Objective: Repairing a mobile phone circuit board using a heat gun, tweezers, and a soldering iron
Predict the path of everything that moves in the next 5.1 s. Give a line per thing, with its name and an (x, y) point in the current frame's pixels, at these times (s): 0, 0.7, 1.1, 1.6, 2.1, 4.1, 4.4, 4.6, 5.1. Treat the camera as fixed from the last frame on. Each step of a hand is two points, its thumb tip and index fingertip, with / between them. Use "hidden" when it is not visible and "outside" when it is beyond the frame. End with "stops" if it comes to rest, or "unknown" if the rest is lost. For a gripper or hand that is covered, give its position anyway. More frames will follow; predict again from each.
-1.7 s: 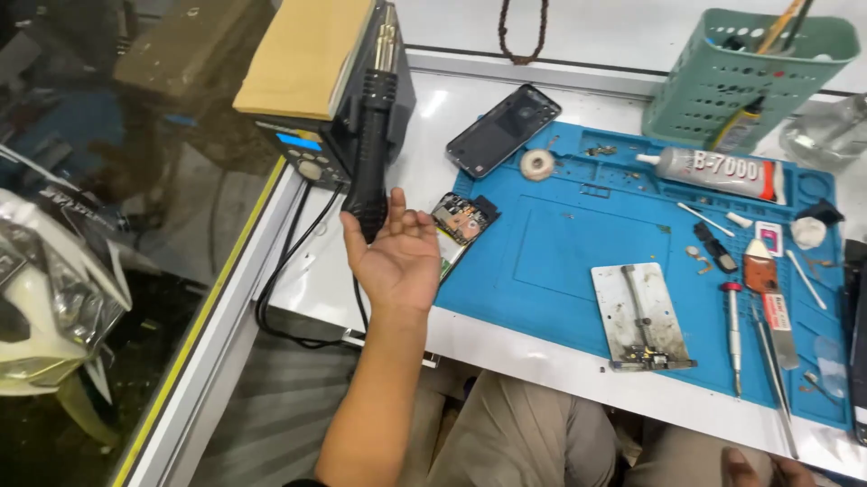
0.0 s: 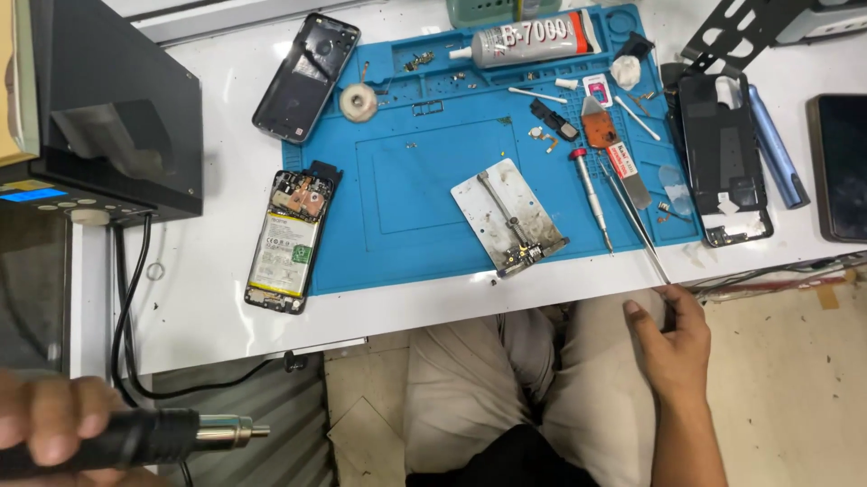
black heat gun handpiece: hidden (269, 363) (272, 363) (269, 362) (268, 361) hidden (483, 123) (487, 128) (499, 141)
long metal tweezers: (639, 227) (647, 246) (659, 235) (667, 195) (694, 220) (676, 304) (667, 299) (673, 313) (637, 315)
right hand: (636, 307)/(655, 291) (682, 302)/(693, 301) (675, 253)/(682, 263) (658, 181)/(664, 192) (647, 201)/(643, 198) (644, 272)/(661, 268) (634, 274)/(660, 281) (638, 287)/(664, 292) (599, 292)/(626, 300)

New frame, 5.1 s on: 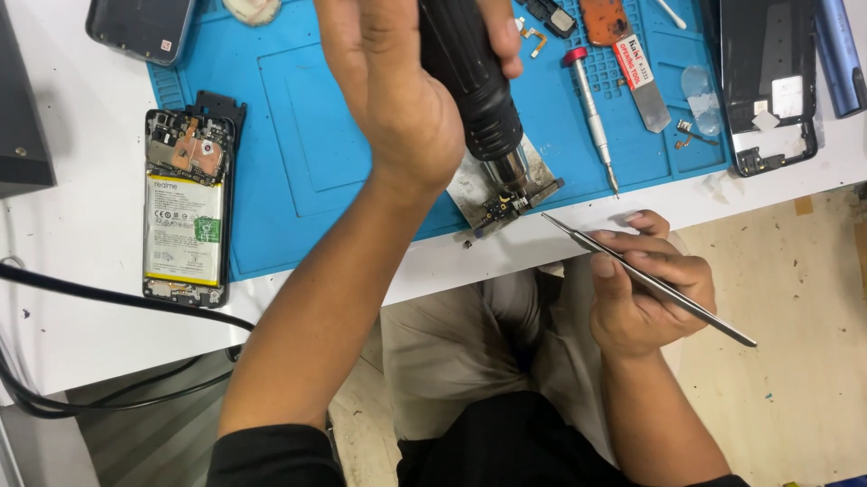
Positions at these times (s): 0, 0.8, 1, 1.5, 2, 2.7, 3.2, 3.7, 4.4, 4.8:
black heat gun handpiece: (461, 51) (464, 58) (464, 67) (459, 76) (459, 92) (461, 93) (466, 93) (478, 97) (473, 102) (474, 103)
long metal tweezers: (649, 280) (633, 271) (628, 270) (624, 272) (622, 274) (619, 275) stops
left hand: outside outside (421, 4)/(455, 15) (415, 9)/(474, 44) (413, 19)/(483, 74) (417, 25)/(486, 78) (421, 24)/(484, 71) (446, 39)/(479, 51) (434, 44)/(486, 76) (431, 44)/(488, 78)
right hand: (603, 256)/(638, 265) (585, 237)/(618, 249) (580, 237)/(615, 251) (580, 238)/(611, 252) (583, 242)/(613, 254) (580, 244)/(611, 256) stops

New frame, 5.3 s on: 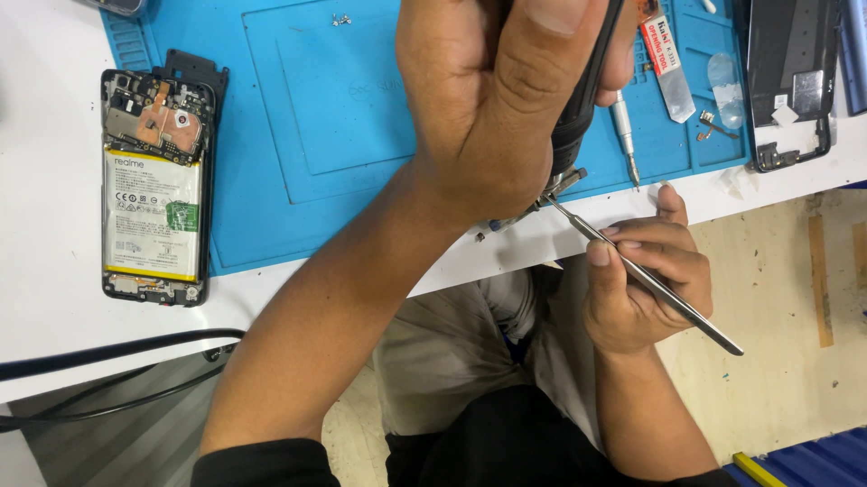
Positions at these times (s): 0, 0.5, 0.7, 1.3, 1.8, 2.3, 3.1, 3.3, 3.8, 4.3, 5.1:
left hand: outside/(606, 27) outside/(600, 36) outside/(601, 41) outside/(601, 38) outside/(601, 27) outside outside outside outside/(593, 2) outside outside

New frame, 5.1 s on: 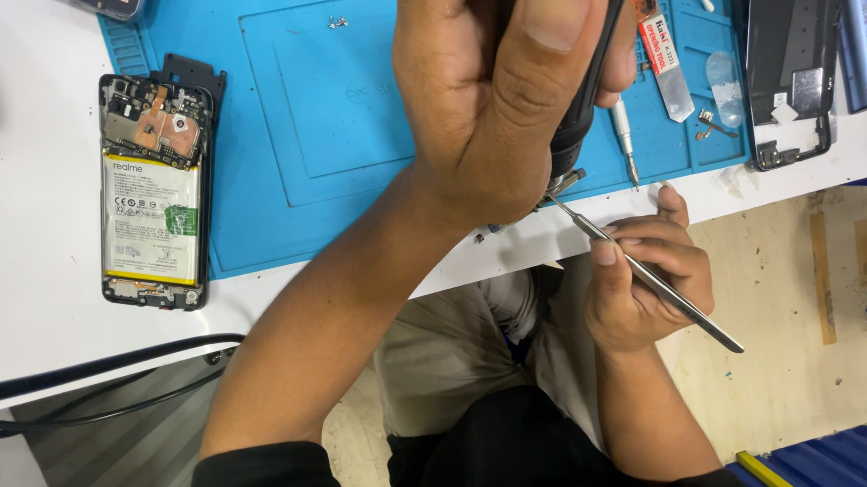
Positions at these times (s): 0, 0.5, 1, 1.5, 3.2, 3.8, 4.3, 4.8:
left hand: outside/(593, 0) outside/(580, 13) outside outside unknown
right hand: (608, 239)/(630, 252) (610, 240)/(633, 253) (613, 240)/(633, 255) (607, 239)/(627, 254) (599, 238)/(616, 250) stops

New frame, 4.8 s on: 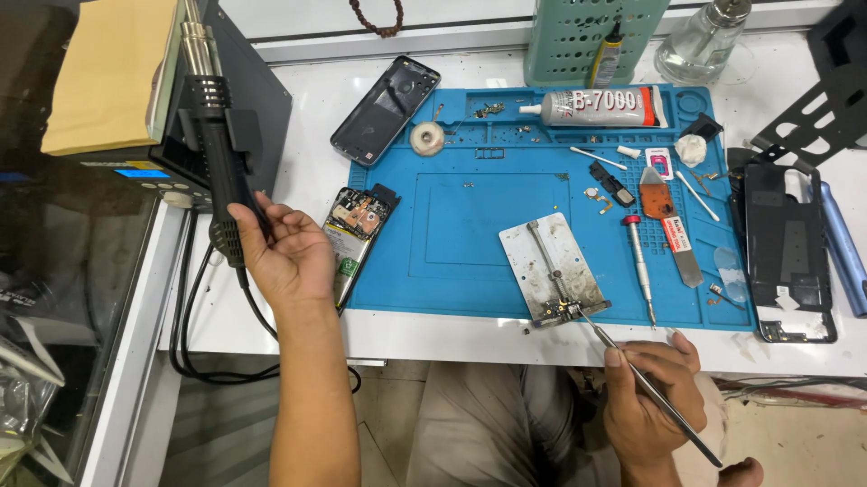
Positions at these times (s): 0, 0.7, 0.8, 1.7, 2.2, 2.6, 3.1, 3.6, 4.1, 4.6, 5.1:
black heat gun handpiece: (219, 149) (311, 241) stops
long metal tweezers: (652, 392) (646, 389) (649, 397) (657, 404) (660, 402) (658, 402) (664, 400) (665, 403) (663, 403) (677, 407) (743, 368)
left hand: (239, 210)/(253, 199) (546, 239)/(542, 242) (574, 212)/(570, 218) (569, 195)/(563, 200) (573, 203)/(567, 210) (574, 204)/(568, 212) (575, 204)/(569, 212) (575, 204)/(569, 212) (574, 205)/(568, 212) (573, 204)/(567, 211) (567, 199)/(563, 203)
right hand: (616, 351)/(630, 363) (619, 350)/(630, 369) (619, 355)/(630, 372) (628, 372)/(644, 388) (631, 369)/(644, 386) (630, 368)/(643, 386) (634, 367)/(645, 384) (634, 369)/(647, 386) (634, 369)/(647, 386) (645, 372)/(663, 389) (727, 360)/(733, 343)

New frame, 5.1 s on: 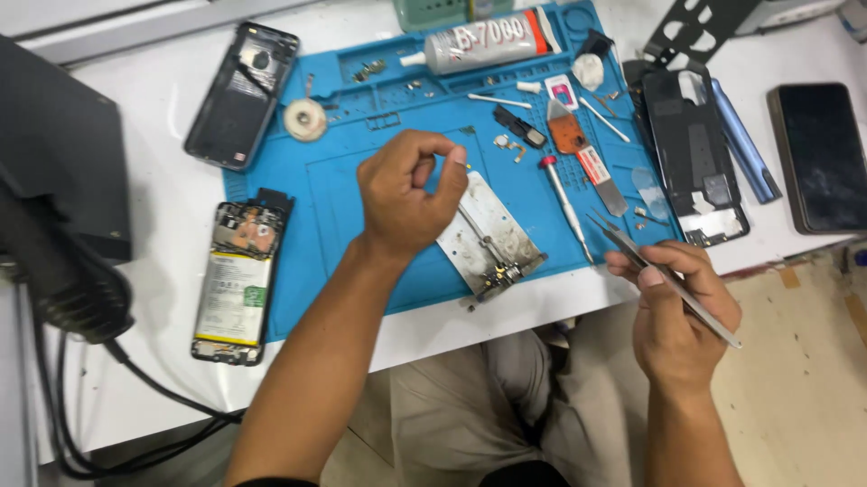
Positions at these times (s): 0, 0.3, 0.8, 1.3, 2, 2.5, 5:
long metal tweezers: (665, 277) (637, 242) (632, 246) (619, 248) (617, 242) (608, 244) (599, 236)
left hand: (458, 150)/(455, 156) (458, 153)/(455, 156) (461, 154)/(456, 158) (464, 155)/(459, 159) (464, 156)/(459, 160) (464, 156)/(460, 162) (364, 328)/(365, 320)
right hand: (649, 274)/(652, 255) (627, 243)/(632, 233) (637, 265)/(646, 257) (628, 268)/(630, 263) (634, 266)/(622, 261) (619, 267)/(616, 264) unknown

